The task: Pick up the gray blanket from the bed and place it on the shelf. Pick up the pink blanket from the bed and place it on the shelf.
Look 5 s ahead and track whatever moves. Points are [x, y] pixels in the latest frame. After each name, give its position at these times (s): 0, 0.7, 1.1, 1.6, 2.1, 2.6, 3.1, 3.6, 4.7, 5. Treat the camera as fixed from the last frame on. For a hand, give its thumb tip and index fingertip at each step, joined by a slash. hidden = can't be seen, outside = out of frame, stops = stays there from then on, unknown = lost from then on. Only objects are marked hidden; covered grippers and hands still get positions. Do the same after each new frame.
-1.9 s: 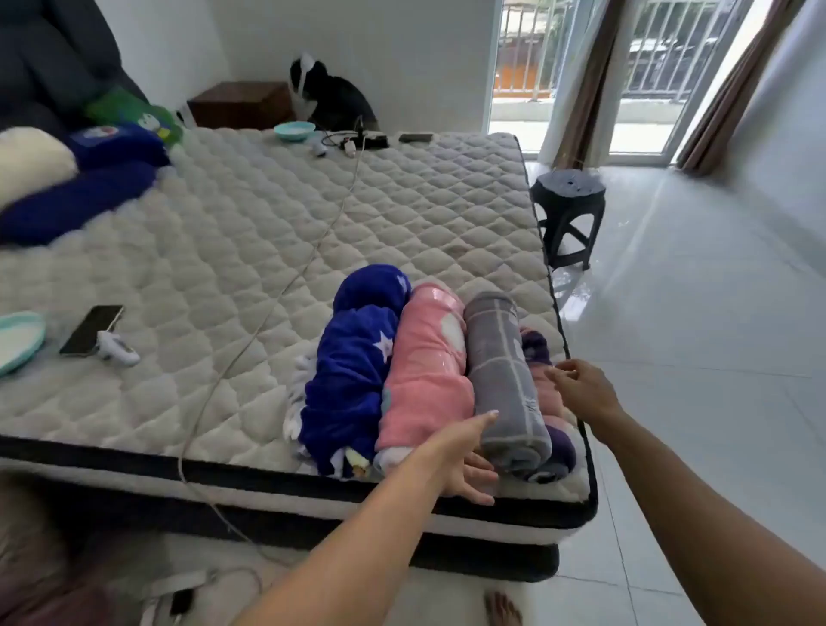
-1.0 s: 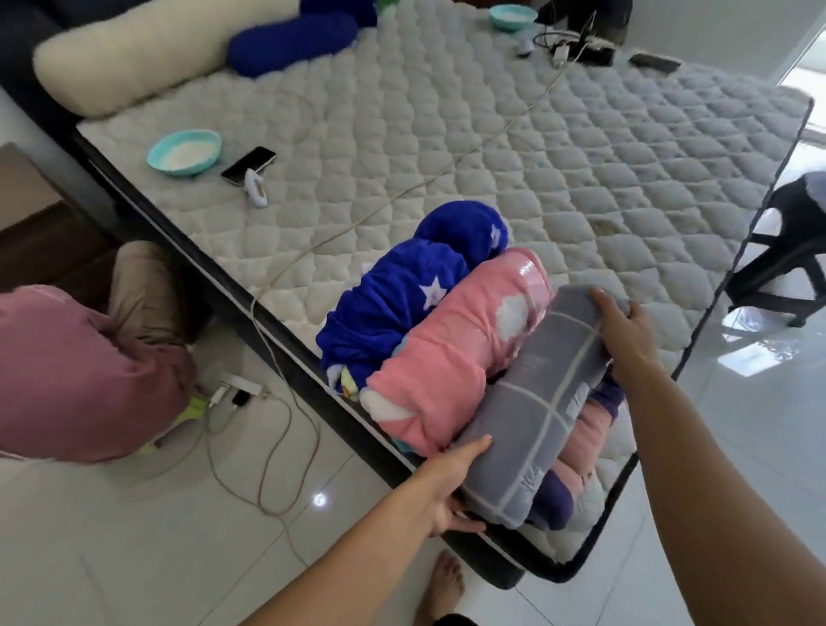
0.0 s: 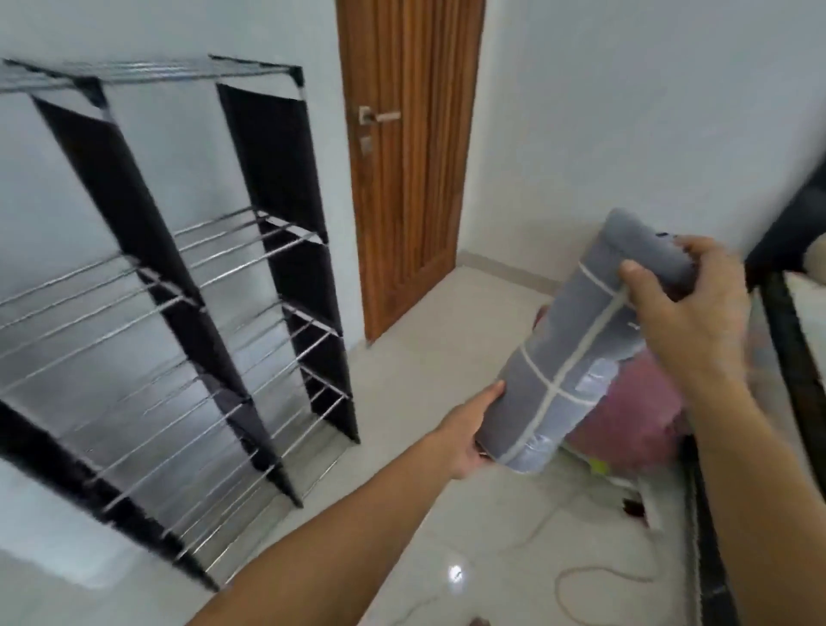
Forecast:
gray checked rolled blanket: [581, 346] [313, 198] [285, 182] [278, 183] [278, 183] [289, 190] [268, 160] [254, 213] stops
left hand: [505, 384]/[517, 400] [298, 244]/[321, 260] [287, 221]/[302, 248] [303, 212]/[300, 225] [303, 207]/[286, 207] [320, 223]/[307, 224] [317, 240]/[292, 235] [546, 358]/[544, 362] outside outside
right hand: [626, 265]/[663, 252] [274, 139]/[275, 113] [221, 133]/[221, 108] [214, 164]/[217, 141] [244, 199]/[257, 167] [273, 207]/[290, 191] [304, 198]/[305, 189] [572, 374]/[575, 380] outside unknown

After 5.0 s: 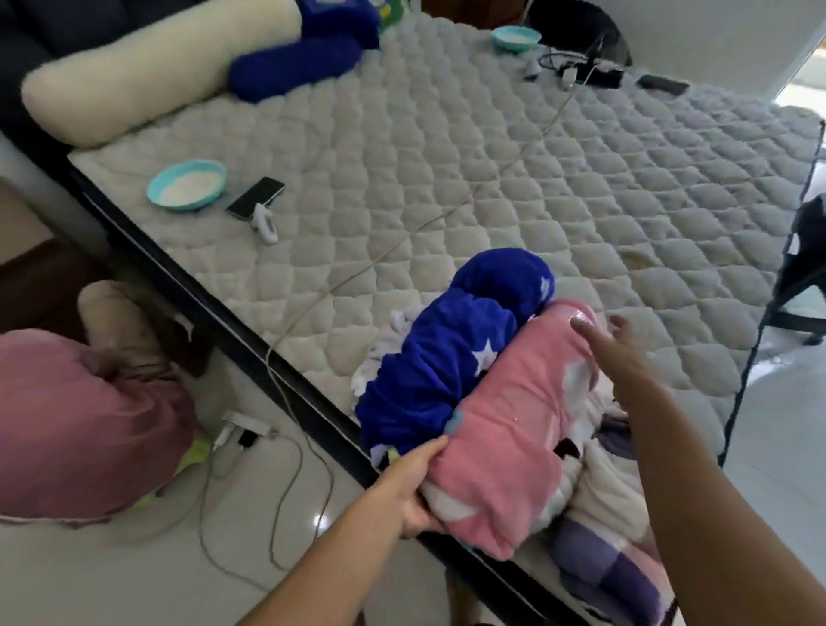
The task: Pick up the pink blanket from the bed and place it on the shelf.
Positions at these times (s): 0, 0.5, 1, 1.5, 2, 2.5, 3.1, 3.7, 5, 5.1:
pink rolled blanket: [519, 423] [528, 430] [448, 415] outside hidden hidden hidden hidden hidden hidden
left hand: [457, 443]/[455, 459] [469, 443]/[457, 460] [360, 482]/[379, 488] unknown
right hand: [571, 317]/[607, 316] [574, 324]/[597, 340] [487, 269]/[526, 268] unknown

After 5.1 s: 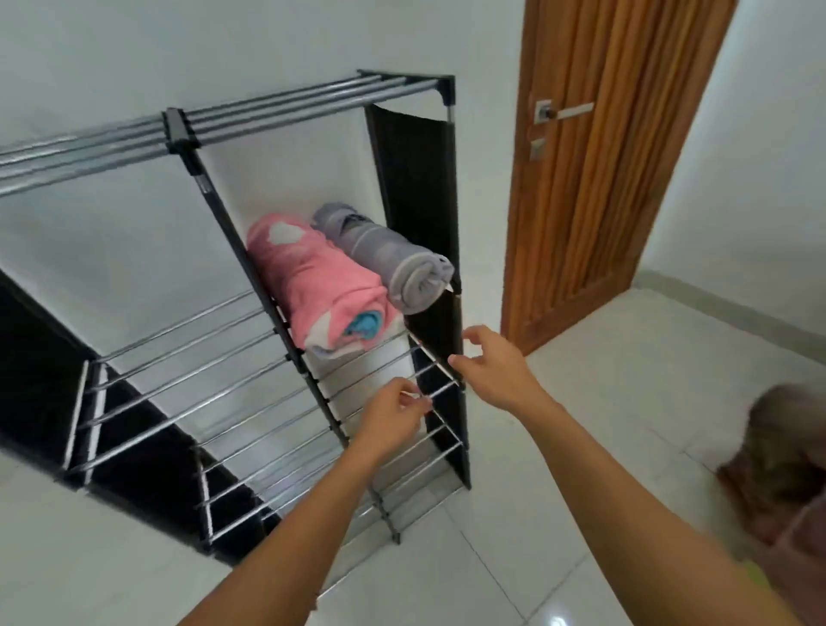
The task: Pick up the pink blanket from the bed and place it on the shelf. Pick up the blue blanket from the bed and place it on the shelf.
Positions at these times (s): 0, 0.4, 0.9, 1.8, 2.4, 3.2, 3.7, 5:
blue star-patterned rolled blanket: hidden hidden hidden hidden hidden hidden outside [142, 338]
left hand: [430, 396]/[421, 393] outside unknown
right hand: [451, 356]/[460, 334] outside unknown

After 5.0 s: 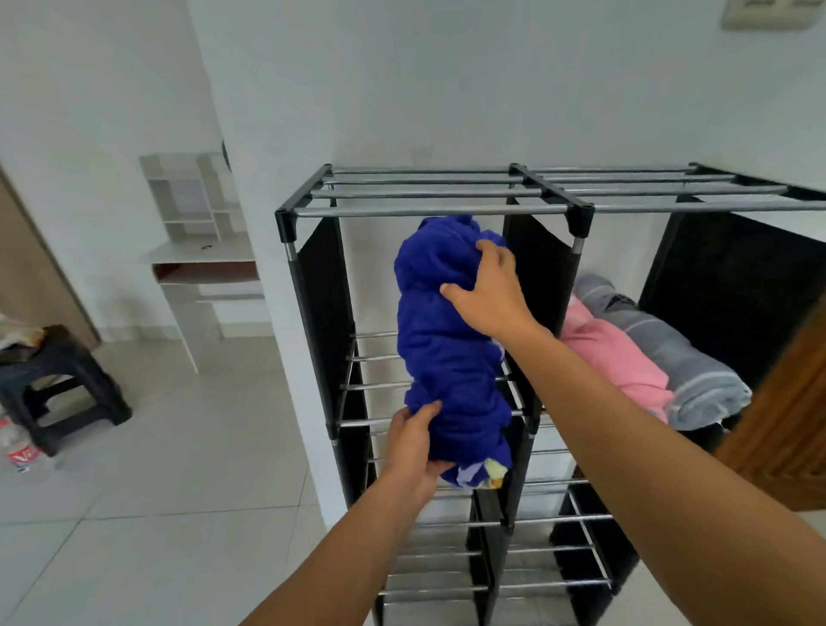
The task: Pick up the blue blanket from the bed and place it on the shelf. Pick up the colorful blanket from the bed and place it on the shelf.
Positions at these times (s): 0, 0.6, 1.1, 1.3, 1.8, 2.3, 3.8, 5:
blue star-patterned rolled blanket: [452, 351] [463, 370] [467, 353] [467, 365] [460, 356] stops
left hand: [445, 406]/[437, 402] [430, 340]/[430, 351] [449, 312]/[446, 314] [452, 343]/[449, 334] [522, 343]/[525, 335] unknown
right hand: [442, 285]/[476, 244] [452, 351]/[495, 335] [477, 324]/[492, 291] [474, 357]/[488, 336] [539, 454]/[538, 435] unknown

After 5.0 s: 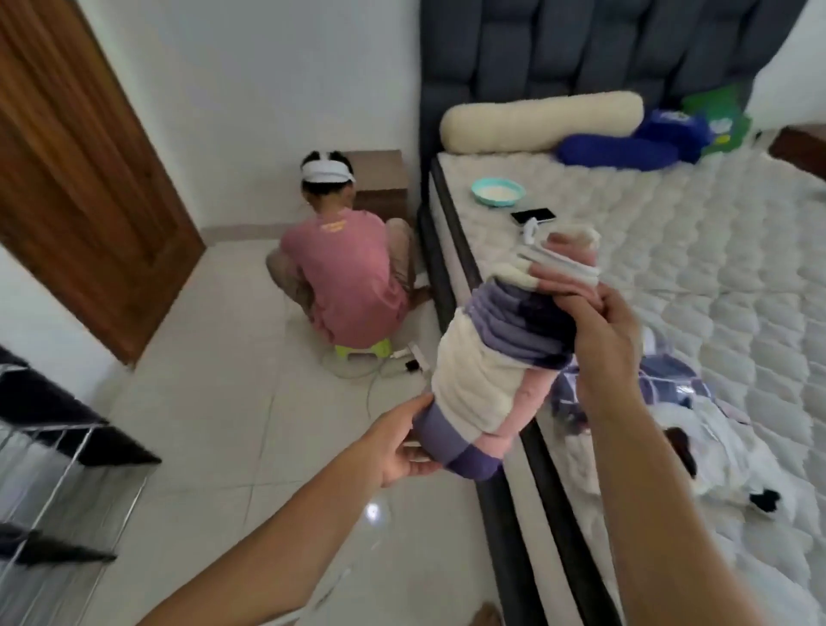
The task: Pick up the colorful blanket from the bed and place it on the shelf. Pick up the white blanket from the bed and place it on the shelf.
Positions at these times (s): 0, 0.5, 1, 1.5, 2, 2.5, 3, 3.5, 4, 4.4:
purple, pink and cream rolled blanket: [506, 359] outside outside outside outside outside outside outside stops
left hand: [439, 397]/[445, 418] outside outside outside outside outside outside outside [134, 345]/[134, 348] [441, 349]/[435, 350]
right hand: [558, 297]/[561, 290] outside outside outside outside outside outside outside [186, 376]/[177, 370] [518, 455]/[512, 455]

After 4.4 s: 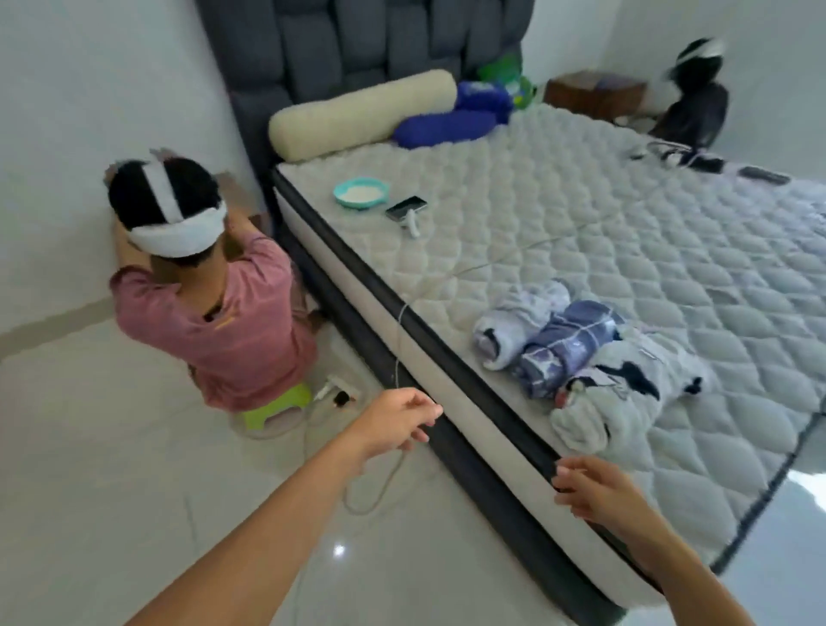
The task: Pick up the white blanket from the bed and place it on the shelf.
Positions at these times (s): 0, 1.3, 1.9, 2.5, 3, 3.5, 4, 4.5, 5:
white cow-print rolled blanket: [622, 387] [631, 372] [651, 375] [492, 376] outside outside outside outside outside
left hand: [438, 408]/[435, 413] [598, 387]/[572, 400] [599, 385]/[578, 392] [427, 423]/[439, 451] outside/[42, 588] outside outside outside outside
right hand: [559, 475]/[552, 477] [640, 355]/[646, 389] [660, 362]/[668, 373] [491, 368]/[496, 354] outside outside outside outside outside

